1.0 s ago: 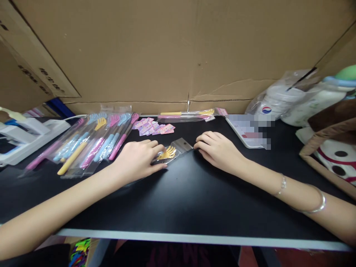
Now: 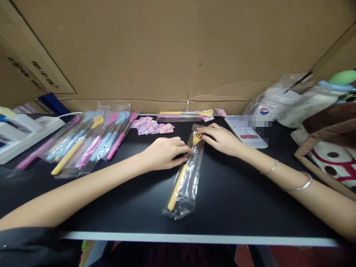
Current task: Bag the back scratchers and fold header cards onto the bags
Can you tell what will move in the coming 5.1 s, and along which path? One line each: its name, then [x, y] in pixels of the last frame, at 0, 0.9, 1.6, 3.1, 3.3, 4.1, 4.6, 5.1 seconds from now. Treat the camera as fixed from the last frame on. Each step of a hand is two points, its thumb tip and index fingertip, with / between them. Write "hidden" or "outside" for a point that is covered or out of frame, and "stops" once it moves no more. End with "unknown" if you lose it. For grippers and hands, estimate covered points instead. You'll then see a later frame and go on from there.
yellow back scratcher in clear bag: [186, 169] [192, 172] [192, 172] [199, 172] stops
left hand: [187, 157]/[191, 153] [182, 154]/[191, 153] [181, 153]/[190, 152] [182, 153]/[193, 154] [181, 150]/[190, 149] [168, 130]/[162, 130] [160, 123]/[158, 124] [181, 138]/[174, 141]
right hand: [203, 137]/[196, 135] [195, 135]/[192, 133] [198, 133]/[196, 133] [196, 134]/[193, 133] [196, 135]/[193, 133] [195, 135]/[193, 133] [195, 137]/[192, 133] [196, 134]/[193, 138]

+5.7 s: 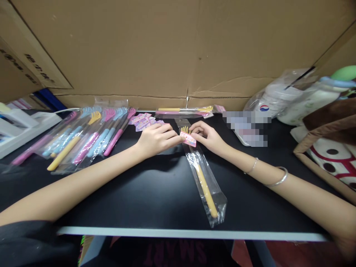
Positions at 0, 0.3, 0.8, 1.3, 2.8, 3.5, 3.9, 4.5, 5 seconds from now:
left hand: [181, 140]/[179, 138] [181, 145]/[189, 140] [179, 143]/[191, 141] [179, 143]/[191, 141] [176, 143]/[189, 140] [176, 142]/[188, 139] [171, 119]/[176, 116] [173, 115]/[174, 112] [176, 111]/[177, 111]
right hand: [190, 134]/[191, 131] [192, 131]/[193, 129] [204, 124]/[202, 120] [205, 120]/[207, 114] [207, 122]/[209, 116] [188, 135]/[191, 134] [190, 136]/[191, 135] stops

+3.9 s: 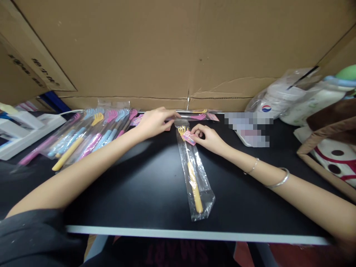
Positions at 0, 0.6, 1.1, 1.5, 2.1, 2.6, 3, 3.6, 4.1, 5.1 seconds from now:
yellow back scratcher in clear bag: [192, 168] [192, 168] [192, 168] [192, 168] [192, 171] [191, 178] [190, 181] [183, 172] [181, 171] [181, 175]
pink header card with white back: [189, 138] [190, 138] [190, 138] [189, 137] [200, 127] [201, 126] [202, 125] [203, 123] [200, 126] [203, 120]
left hand: [172, 120]/[177, 117] [173, 116]/[175, 113] [176, 112]/[178, 112] [178, 114]/[180, 111] [182, 132]/[185, 129] [181, 127]/[190, 127] [183, 135]/[189, 139] [184, 132]/[187, 129] [175, 128]/[183, 130] [182, 119]/[179, 120]
right hand: [191, 137]/[192, 136] [191, 137]/[191, 137] [191, 138]/[192, 137] [191, 138]/[192, 136] [201, 128]/[202, 126] [202, 126]/[202, 125] [202, 124]/[204, 124] [204, 122]/[203, 121] [201, 124]/[199, 124] [201, 123]/[201, 122]

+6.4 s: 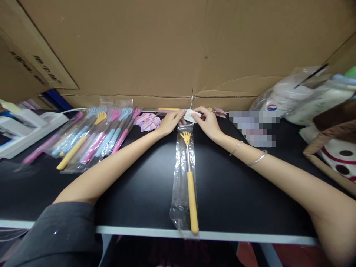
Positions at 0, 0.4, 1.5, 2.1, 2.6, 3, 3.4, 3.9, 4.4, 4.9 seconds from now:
yellow back scratcher in clear bag: [186, 174] [187, 175] [187, 174] [187, 174] [187, 174] [186, 174] [187, 174] [187, 173] [187, 170] [186, 167]
pink header card with white back: [192, 116] [192, 114] [195, 109] [193, 110] [191, 113] [190, 115] stops
left hand: [185, 109]/[187, 118] [188, 116]/[186, 119] [188, 116]/[186, 120] [186, 114]/[187, 119] [185, 111]/[184, 119] [185, 113]/[184, 119] stops

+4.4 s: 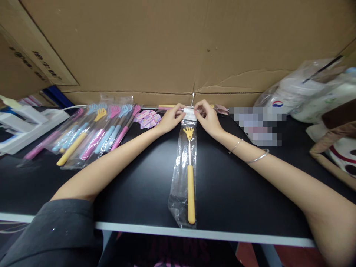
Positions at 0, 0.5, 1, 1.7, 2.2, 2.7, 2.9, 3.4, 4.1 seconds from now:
right hand: [193, 111]/[196, 110] [192, 115]/[190, 110] [192, 117]/[189, 111] [192, 117]/[190, 114] [192, 117]/[193, 110] [190, 117]/[193, 113] [189, 117]/[193, 113] [188, 116]/[193, 113] [190, 117]/[195, 106]

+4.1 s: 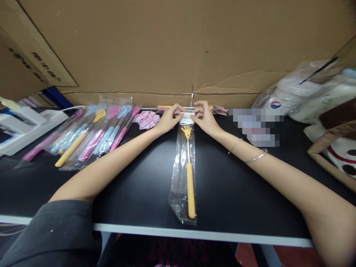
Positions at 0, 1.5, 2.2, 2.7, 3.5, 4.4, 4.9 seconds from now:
left hand: [184, 114]/[184, 114] [181, 116]/[186, 116] [183, 117]/[184, 110] [182, 114]/[185, 111] [185, 121]/[186, 112] [181, 122]/[186, 112] [180, 122]/[186, 112]
right hand: [189, 118]/[194, 107] [191, 114]/[188, 119] [193, 121]/[188, 113] [189, 118]/[188, 113] [189, 121]/[189, 114] stops

